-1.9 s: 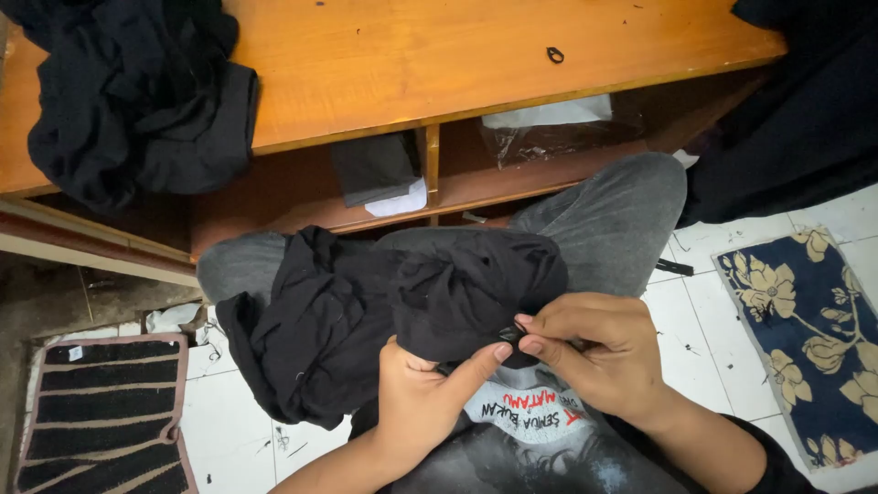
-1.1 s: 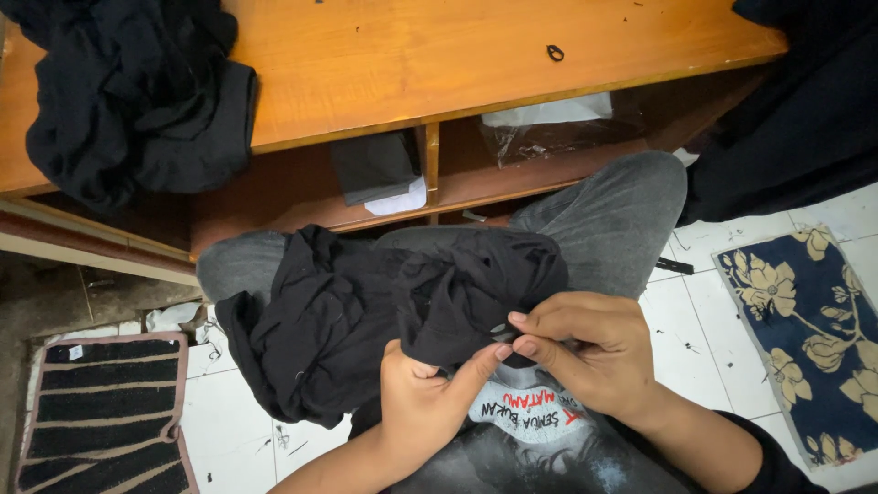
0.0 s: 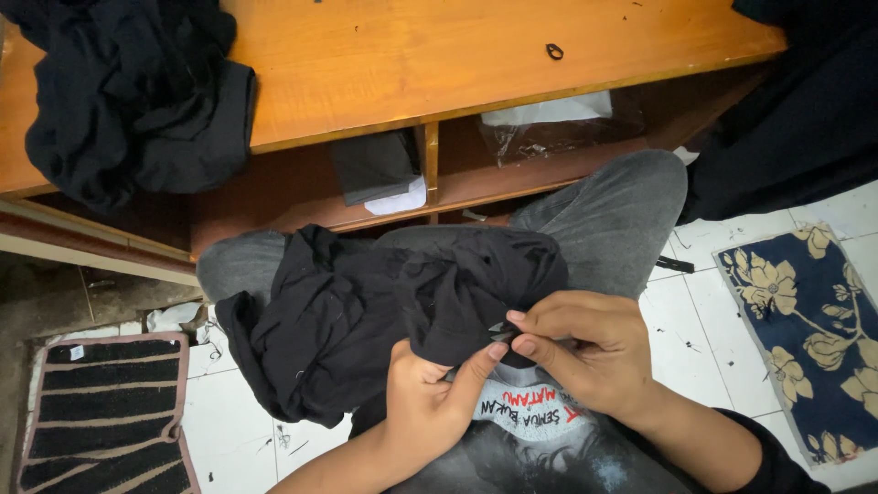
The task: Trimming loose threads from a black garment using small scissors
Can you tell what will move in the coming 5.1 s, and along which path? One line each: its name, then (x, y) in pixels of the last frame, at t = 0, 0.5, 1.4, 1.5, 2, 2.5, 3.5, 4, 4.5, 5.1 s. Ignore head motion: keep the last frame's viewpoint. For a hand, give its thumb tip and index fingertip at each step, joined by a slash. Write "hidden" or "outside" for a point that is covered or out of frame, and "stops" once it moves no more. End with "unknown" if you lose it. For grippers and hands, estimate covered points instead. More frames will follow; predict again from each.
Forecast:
left hand: (499, 346)/(487, 380) (513, 354)/(519, 347) (497, 337)/(444, 381) (496, 337)/(448, 381) (498, 338)/(432, 380) (505, 338)/(461, 370) (497, 340)/(488, 343) (497, 338)/(490, 335) stops
right hand: (514, 341)/(520, 344) (518, 337)/(528, 340) (523, 333)/(536, 335) (523, 331)/(536, 337) (525, 329)/(538, 335) (519, 334)/(536, 337) stops

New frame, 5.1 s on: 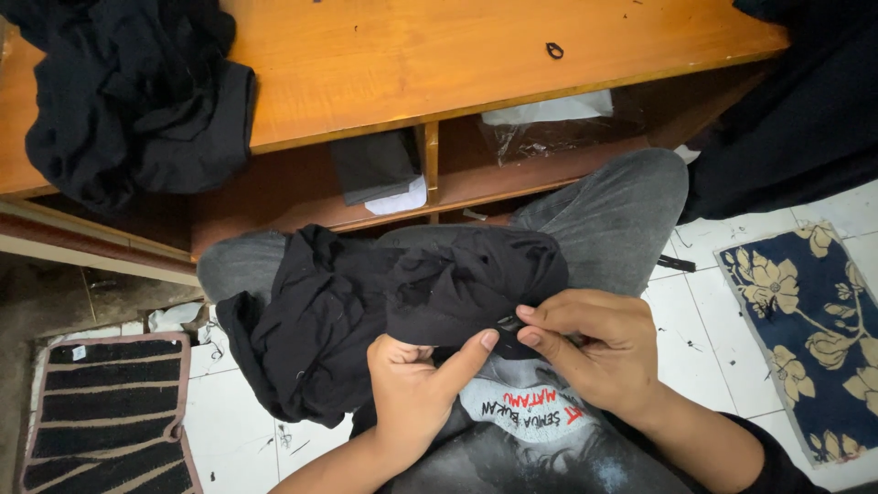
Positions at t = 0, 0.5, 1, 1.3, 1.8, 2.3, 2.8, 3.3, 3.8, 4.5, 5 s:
left hand: (490, 334)/(484, 334) (495, 337)/(485, 331) (494, 337)/(482, 331) (497, 337)/(486, 328) (501, 338)/(489, 329) (490, 334)/(424, 376) (493, 333)/(443, 377) (492, 334)/(433, 378) (496, 338)/(491, 360) (501, 340)/(462, 381) (501, 340)/(463, 384)

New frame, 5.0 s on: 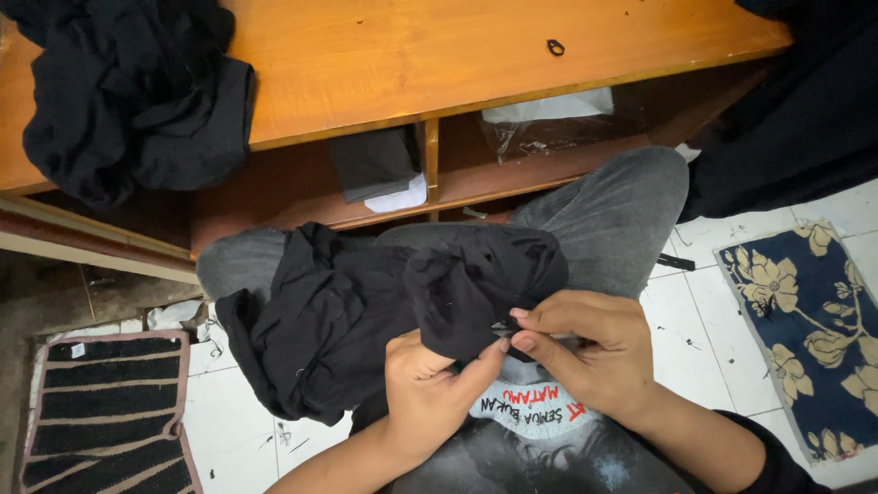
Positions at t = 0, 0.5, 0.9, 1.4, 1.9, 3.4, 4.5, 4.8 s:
small black thread snips: (520, 331) (525, 324) (539, 311) (535, 333) (567, 338) (546, 328) (527, 322) (527, 321)
left hand: (502, 338)/(464, 382) (488, 340)/(461, 369) (463, 294)/(480, 348) (487, 337)/(464, 380) (497, 333)/(431, 382) (491, 325)/(476, 358) (504, 332)/(505, 337) (503, 330)/(503, 342)
right hand: (514, 336)/(525, 338) (518, 328)/(532, 337) (535, 315)/(537, 304) (528, 347)/(547, 337) (551, 353)/(549, 306) (521, 348)/(534, 313) (523, 325)/(531, 319) (524, 325)/(533, 322)

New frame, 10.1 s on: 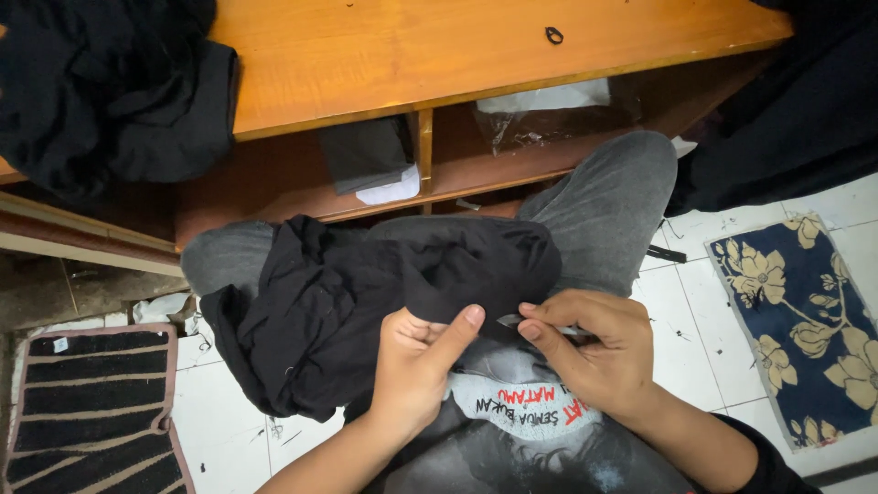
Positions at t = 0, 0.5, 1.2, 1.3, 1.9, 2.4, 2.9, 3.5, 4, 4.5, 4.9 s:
left hand: (477, 312)/(441, 347) (482, 330)/(483, 338) (491, 327)/(496, 330) (490, 328)/(495, 334) (488, 324)/(495, 323) (491, 325)/(496, 322) (488, 325)/(495, 325) (490, 328)/(497, 325) (497, 340)/(500, 336) (495, 331)/(500, 334) (491, 327)/(484, 355)

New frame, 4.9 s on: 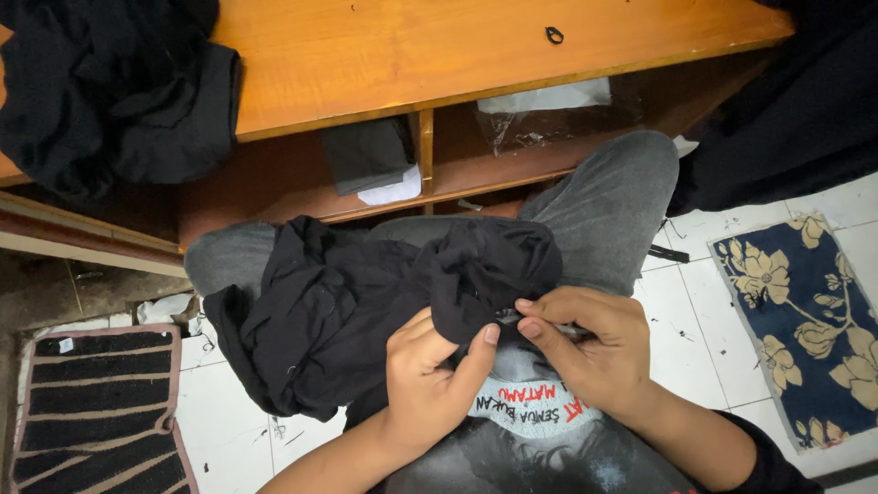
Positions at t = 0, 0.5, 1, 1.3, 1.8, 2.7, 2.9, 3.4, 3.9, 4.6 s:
small black thread snips: (524, 318) (522, 322) (522, 321) (524, 321) (523, 321) (568, 316) (579, 304) (685, 277) (809, 252) (544, 301)
left hand: (489, 325)/(483, 353) (494, 329)/(495, 339) (496, 331)/(502, 324) (496, 329)/(499, 332) (496, 328)/(502, 327) (478, 330)/(456, 371) (478, 328)/(450, 370) (401, 291)/(446, 259) (381, 285)/(417, 254) (382, 308)/(411, 252)
right hand: (522, 320)/(531, 326) (519, 323)/(527, 323) (521, 325)/(526, 325) (523, 325)/(528, 327) (522, 323)/(526, 326) (517, 331)/(510, 281) (526, 296)/(523, 294) (651, 253)/(639, 216) (750, 214)/(808, 202) (536, 278)/(512, 272)

